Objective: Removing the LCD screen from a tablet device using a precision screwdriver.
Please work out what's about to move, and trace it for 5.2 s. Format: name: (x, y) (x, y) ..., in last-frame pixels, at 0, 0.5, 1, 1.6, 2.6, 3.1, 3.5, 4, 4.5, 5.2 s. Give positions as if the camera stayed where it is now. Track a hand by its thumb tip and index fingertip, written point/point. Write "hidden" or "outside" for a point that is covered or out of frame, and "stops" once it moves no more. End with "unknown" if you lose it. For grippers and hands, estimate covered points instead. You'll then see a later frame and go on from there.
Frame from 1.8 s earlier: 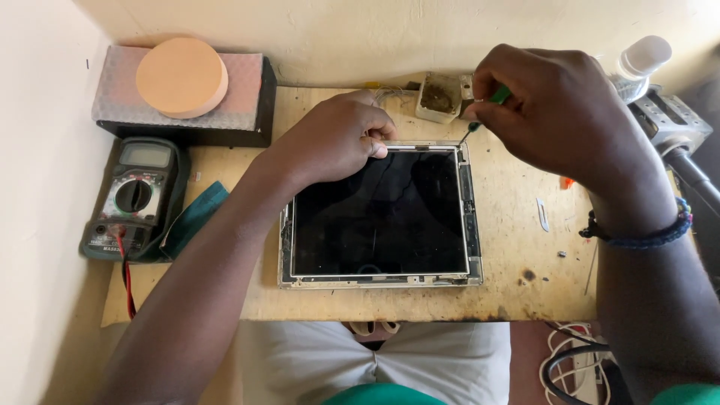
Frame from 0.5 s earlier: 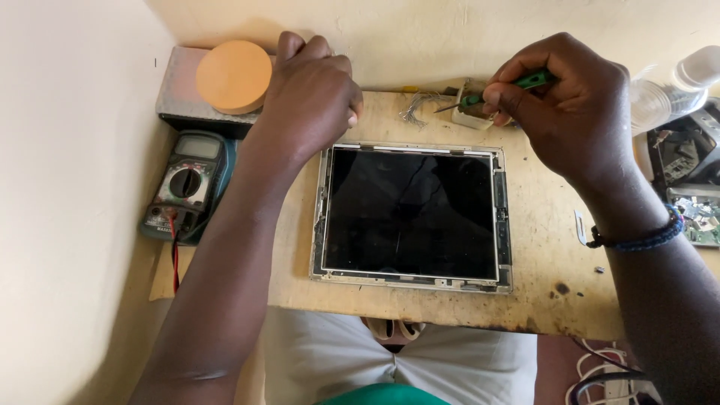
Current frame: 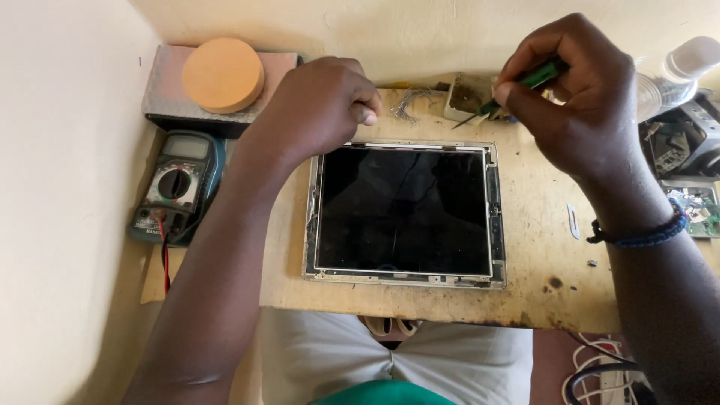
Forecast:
green precision screwdriver: (512, 92) (535, 93) (536, 160) (544, 179) stops
left hand: (371, 110)/(378, 119) (378, 110)/(377, 124) (389, 122)/(391, 123) (400, 137)/(397, 141) (418, 136)/(416, 141) (424, 138)/(421, 134) (426, 139)/(418, 132) (428, 141)/(415, 135) stops
right hand: (504, 81)/(513, 72) (527, 73)/(548, 27) (507, 145)/(499, 124) (519, 141)/(508, 120) (592, 120)/(571, 124) (456, 99)/(455, 107) (442, 103)/(440, 109) (456, 129)/(452, 131) (449, 131)/(446, 145) (449, 133)/(442, 139)

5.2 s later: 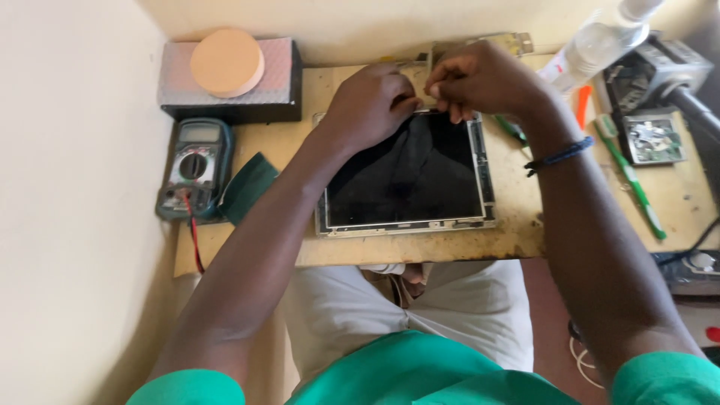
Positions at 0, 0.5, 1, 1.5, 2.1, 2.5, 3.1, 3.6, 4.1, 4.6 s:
thin metal needle tool: (611, 193) (611, 193) (611, 193) (611, 193) hidden hidden hidden hidden (576, 162) (572, 158)
left hand: (419, 101)/(407, 104) (418, 104)/(404, 102) (485, 45)/(486, 43) (625, 163)/(604, 166) (629, 136)/(629, 137) (593, 145)/(596, 150) (558, 132)/(565, 136) (549, 133)/(561, 136) (546, 133)/(551, 147) (547, 132)/(556, 143)
right hand: (436, 92)/(431, 98) (429, 89)/(430, 95) (460, 45)/(454, 49) (442, 57)/(432, 59) (646, 177)/(635, 183) (626, 141)/(600, 162) (587, 154)/(595, 162) (612, 167)/(593, 174) (603, 173)/(587, 173) (582, 172)/(594, 178)

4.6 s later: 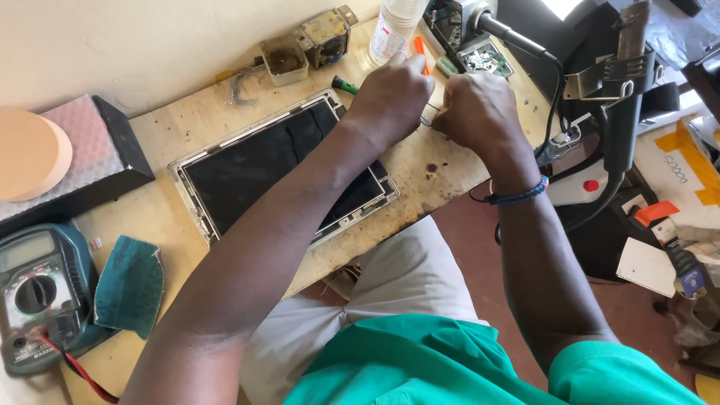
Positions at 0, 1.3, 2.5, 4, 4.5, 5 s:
thin metal needle tool: (433, 107) hidden hidden hidden (437, 67) (442, 66)
left hand: (402, 92)/(413, 100) (419, 93)/(419, 92) (424, 81)/(424, 81) (417, 98)/(418, 84) (422, 77)/(419, 76) (436, 71)/(419, 67)
right hand: (445, 116)/(456, 117) (441, 107)/(446, 104) (442, 108)/(450, 102) (434, 105)/(450, 99) (440, 72)/(442, 70) (455, 43)/(460, 48)

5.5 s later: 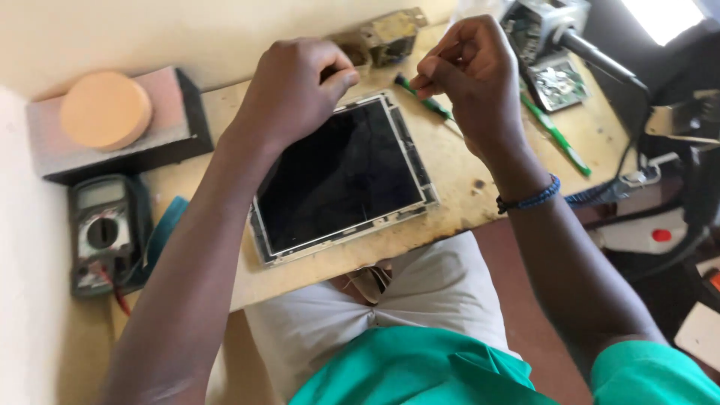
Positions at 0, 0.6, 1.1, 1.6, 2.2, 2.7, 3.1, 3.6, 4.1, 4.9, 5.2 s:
thin metal needle tool: hidden hidden (394, 93) (395, 93) (397, 95) (398, 96) (402, 109) (406, 126) (411, 144) (408, 130) (407, 144)
left hand: (357, 75)/(351, 81) (324, 89)/(324, 91) (325, 93)/(327, 91) (330, 92)/(333, 93) (378, 100)/(384, 81) (375, 94)/(381, 85) (395, 83)/(375, 90) (389, 74)/(376, 91) (390, 76)/(368, 103) stops
right hand: (425, 64)/(443, 50) (391, 79)/(402, 73) (409, 87)/(396, 89) (412, 87)/(400, 92) (419, 87)/(406, 96) (421, 88)/(407, 96) (419, 83)/(418, 80) (408, 103)/(395, 103) (424, 137)/(414, 138) (423, 119)/(410, 125) (428, 131)/(410, 140)

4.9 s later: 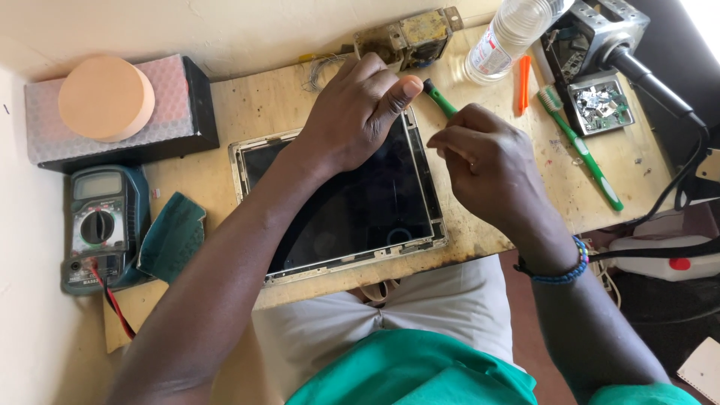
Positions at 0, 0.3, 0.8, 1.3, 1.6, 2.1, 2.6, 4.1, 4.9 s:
tablet LCD screen panel: (334, 198) (334, 198) (334, 198) (334, 192) (329, 195) (326, 195) (323, 187) (318, 134) (329, 89)
thin metal needle tool: (425, 149) (423, 165) (428, 172) hidden hidden hidden hidden hidden hidden
left hand: (411, 89)/(384, 113) (409, 90)/(383, 112) (435, 198)/(438, 131) (414, 249)/(435, 139) (420, 250)/(454, 117) (417, 245)/(459, 118) (408, 241)/(452, 109) (220, 184)/(235, 150) (259, 137)/(199, 173)
right hand: (443, 138)/(428, 144) (447, 153)/(427, 161) (437, 171)/(431, 173) (440, 177)/(431, 176) (462, 154)/(437, 146) (425, 177)/(411, 156) (420, 172)/(395, 165) (392, 118)/(364, 93) (420, 70)/(421, 69)

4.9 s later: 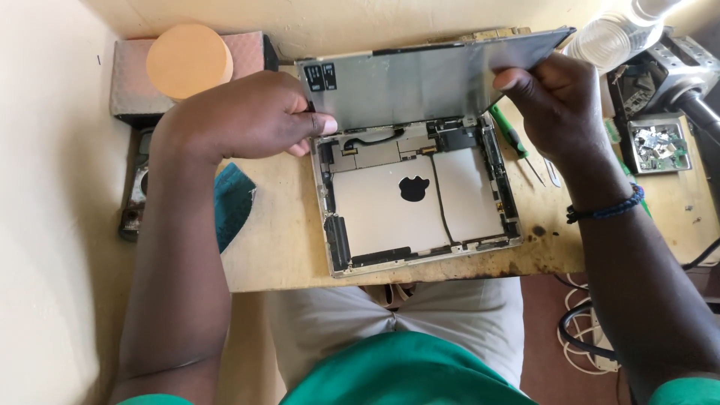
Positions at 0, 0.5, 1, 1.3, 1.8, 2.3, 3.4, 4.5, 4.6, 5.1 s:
tablet LCD screen panel: (414, 87) (421, 65) (414, 48) (410, 54) (412, 66) (413, 60) (372, 50) (388, 59) stops
thin metal needle tool: hidden hidden hidden hidden hidden hidden (523, 49) (513, 79) (513, 79) hidden
left hand: (332, 123)/(273, 147) (334, 109)/(290, 133) (338, 104)/(314, 128) (347, 84)/(308, 104) (340, 16)/(284, 58) (336, 3)/(285, 49) (291, 14)/(267, 21) (291, 3)/(241, 38) (293, 6)/(243, 39) (298, 3)/(257, 38)
right hand: (498, 83)/(494, 83) (504, 54)/(523, 86) (505, 29)/(499, 52) (508, 21)/(511, 73) (513, 22)/(506, 71) (513, 2)/(499, 52) (541, 8)/(500, 22) (502, 35)/(491, 37) stops

